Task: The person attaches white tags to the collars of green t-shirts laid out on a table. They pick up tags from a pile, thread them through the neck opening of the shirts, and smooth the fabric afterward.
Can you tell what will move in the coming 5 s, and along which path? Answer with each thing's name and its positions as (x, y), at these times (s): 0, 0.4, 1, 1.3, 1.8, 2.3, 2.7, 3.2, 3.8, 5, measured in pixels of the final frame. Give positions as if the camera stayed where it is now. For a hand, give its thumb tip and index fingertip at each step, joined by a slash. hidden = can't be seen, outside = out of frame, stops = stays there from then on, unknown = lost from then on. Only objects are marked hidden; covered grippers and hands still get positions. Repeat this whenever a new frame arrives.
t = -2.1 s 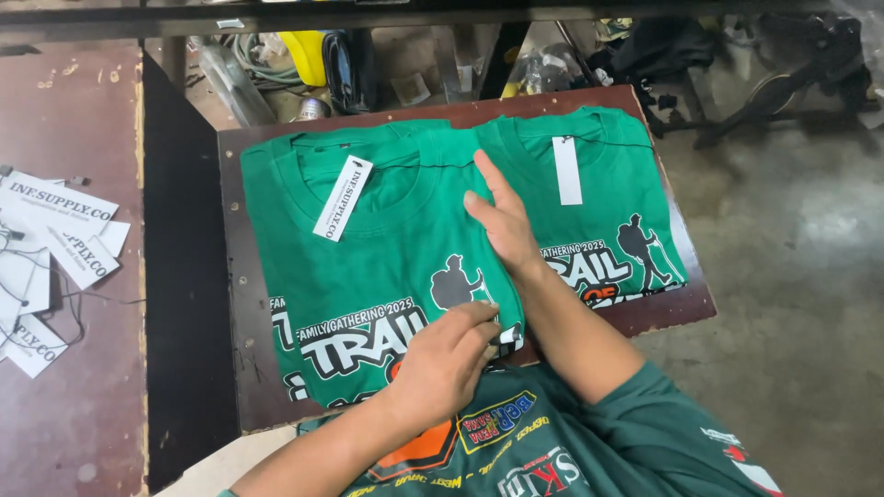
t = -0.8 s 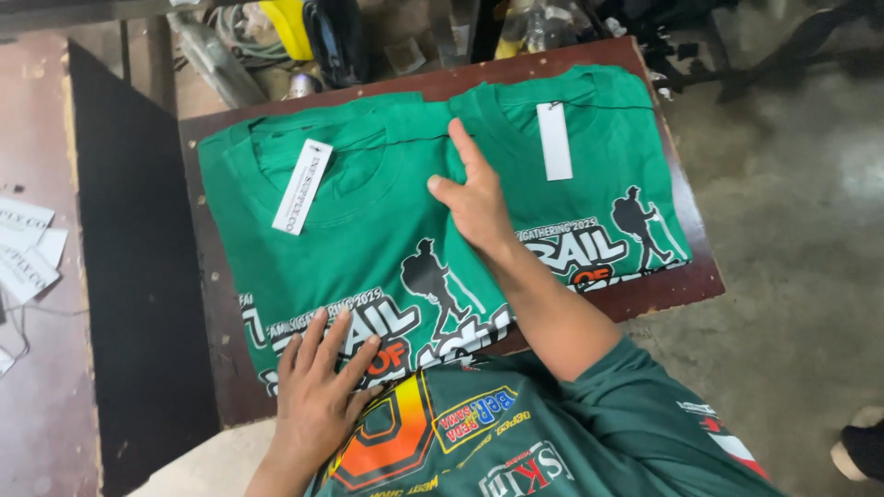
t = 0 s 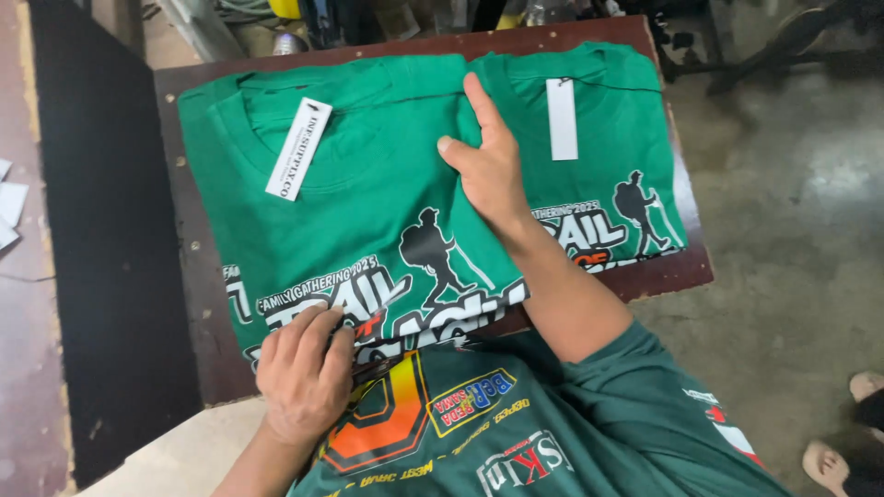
folded green t-shirt: (352, 207) (539, 134) (588, 150) (580, 156) (592, 155) (584, 160) (579, 155) (576, 160) (577, 145) (254, 253)
left hand: (340, 341)/(350, 331) (533, 250)/(537, 254) (596, 250)/(600, 252) (587, 268)/(586, 261) (598, 267)/(596, 258) (562, 216)/(522, 158) (536, 182)/(505, 128) (512, 132)/(473, 132) (519, 112)/(459, 72) (152, 57)/outside
right hand: (445, 140)/(469, 80) (608, 60)/outside (662, 96)/(687, 51) (651, 115)/(673, 64) (667, 114)/(690, 65) (663, 126)/(683, 70) (632, 151)/(641, 104) (610, 157)/(623, 119) (603, 128)/(625, 83) (368, 109)/(351, 64)

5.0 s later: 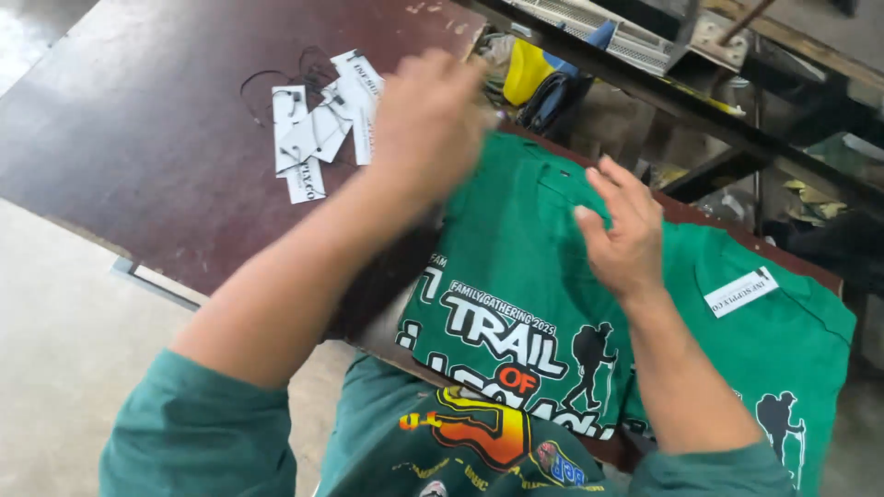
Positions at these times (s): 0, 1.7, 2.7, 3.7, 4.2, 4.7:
white hang tag with black string: hidden hidden (309, 118) (358, 60) (505, 243) (518, 287)
left hand: (484, 112)/(482, 65) (283, 95)/(285, 81) (248, 49)/(268, 51) (276, 70)/(289, 70) (393, 180)/(398, 175) (461, 252)/(471, 248)

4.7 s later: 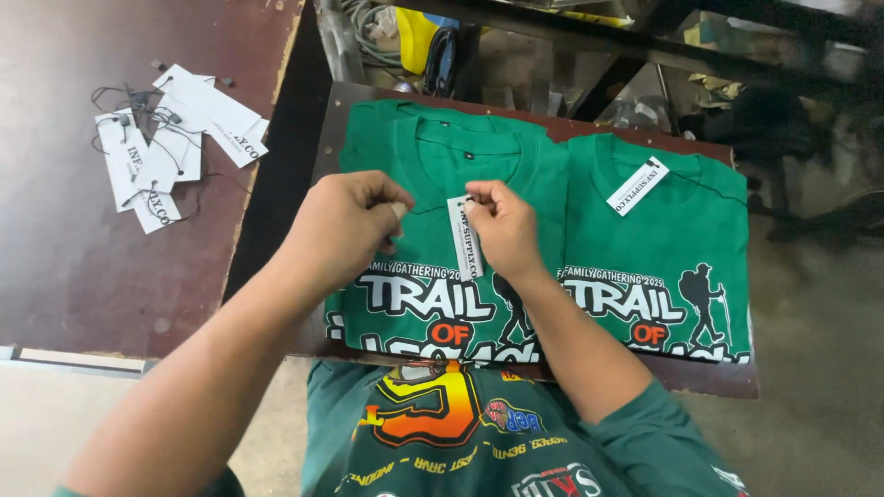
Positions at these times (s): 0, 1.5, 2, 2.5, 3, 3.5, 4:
white hang tag with black string: (466, 237) (462, 237) (450, 244) (430, 248) hidden hidden hidden
left hand: (397, 212)/(408, 206) (459, 243)/(457, 229) (419, 177)/(410, 180) (444, 252)/(434, 207) (467, 232)/(472, 221) (461, 232)/(464, 228) (462, 225)/(463, 222)
right hand: (471, 205)/(470, 189) (463, 227)/(472, 247) (492, 147)/(497, 178) (482, 199)/(488, 217) (465, 230)/(467, 243) (466, 225)/(468, 242) (470, 220)/(470, 234)

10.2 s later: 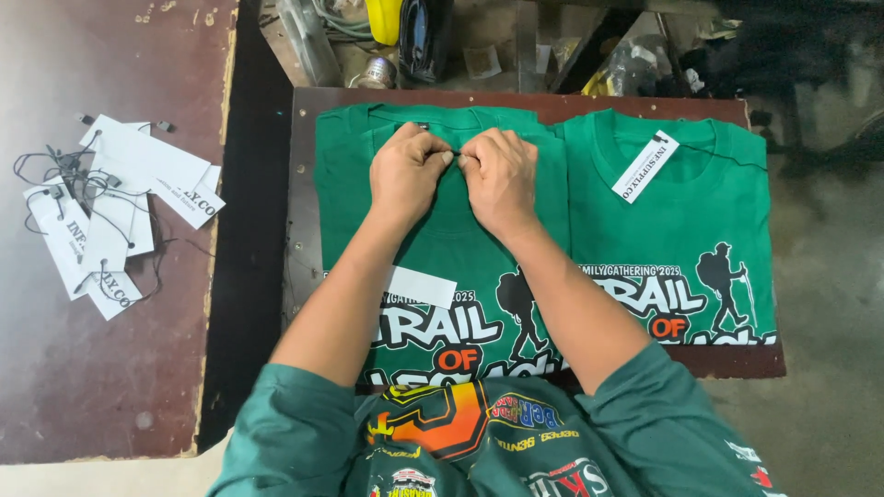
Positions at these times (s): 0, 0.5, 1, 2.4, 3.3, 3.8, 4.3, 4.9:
white hang tag with black string: (421, 287) (413, 286) (413, 287) (413, 287) (414, 287) (424, 216) (437, 211) (446, 218)
left hand: (446, 156)/(445, 153) (436, 149)/(437, 150) (437, 156)/(436, 157) (439, 156)/(436, 156) (445, 149)/(445, 146) (462, 141)/(457, 141) (469, 152)/(466, 134) (462, 139)/(453, 136)
right hand: (463, 158)/(470, 165) (461, 159)/(469, 163) (464, 160)/(467, 164) (465, 155)/(470, 163) (475, 146)/(478, 151) (602, 162)/(598, 165) (606, 197)/(602, 200) (606, 199)/(604, 209)

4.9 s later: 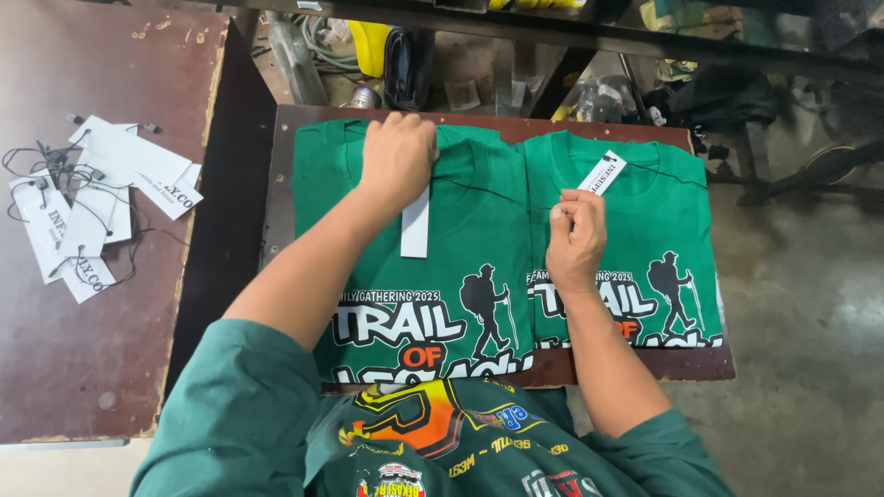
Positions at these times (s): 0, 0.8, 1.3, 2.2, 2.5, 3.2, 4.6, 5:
folded green t-shirt: (425, 255) (425, 255) (425, 255) (421, 250) (421, 256) (447, 243) (638, 245) (635, 258)
white hang tag with black string: (416, 221) (422, 201) stops
left hand: (432, 151)/(423, 147) (529, 367)/(528, 310) (519, 357)/(523, 325) (475, 360)/(490, 311) (441, 382)/(457, 318) (391, 369)/(419, 324) (569, 351)/(589, 304) (211, 145)/(185, 116)
right hand: (560, 205)/(559, 214) (561, 204)/(557, 207) (563, 204)/(565, 193) (511, 217)/(536, 176) (509, 214)/(539, 177) (518, 194)/(542, 147) (737, 206)/(749, 173) (529, 130)/(517, 139)

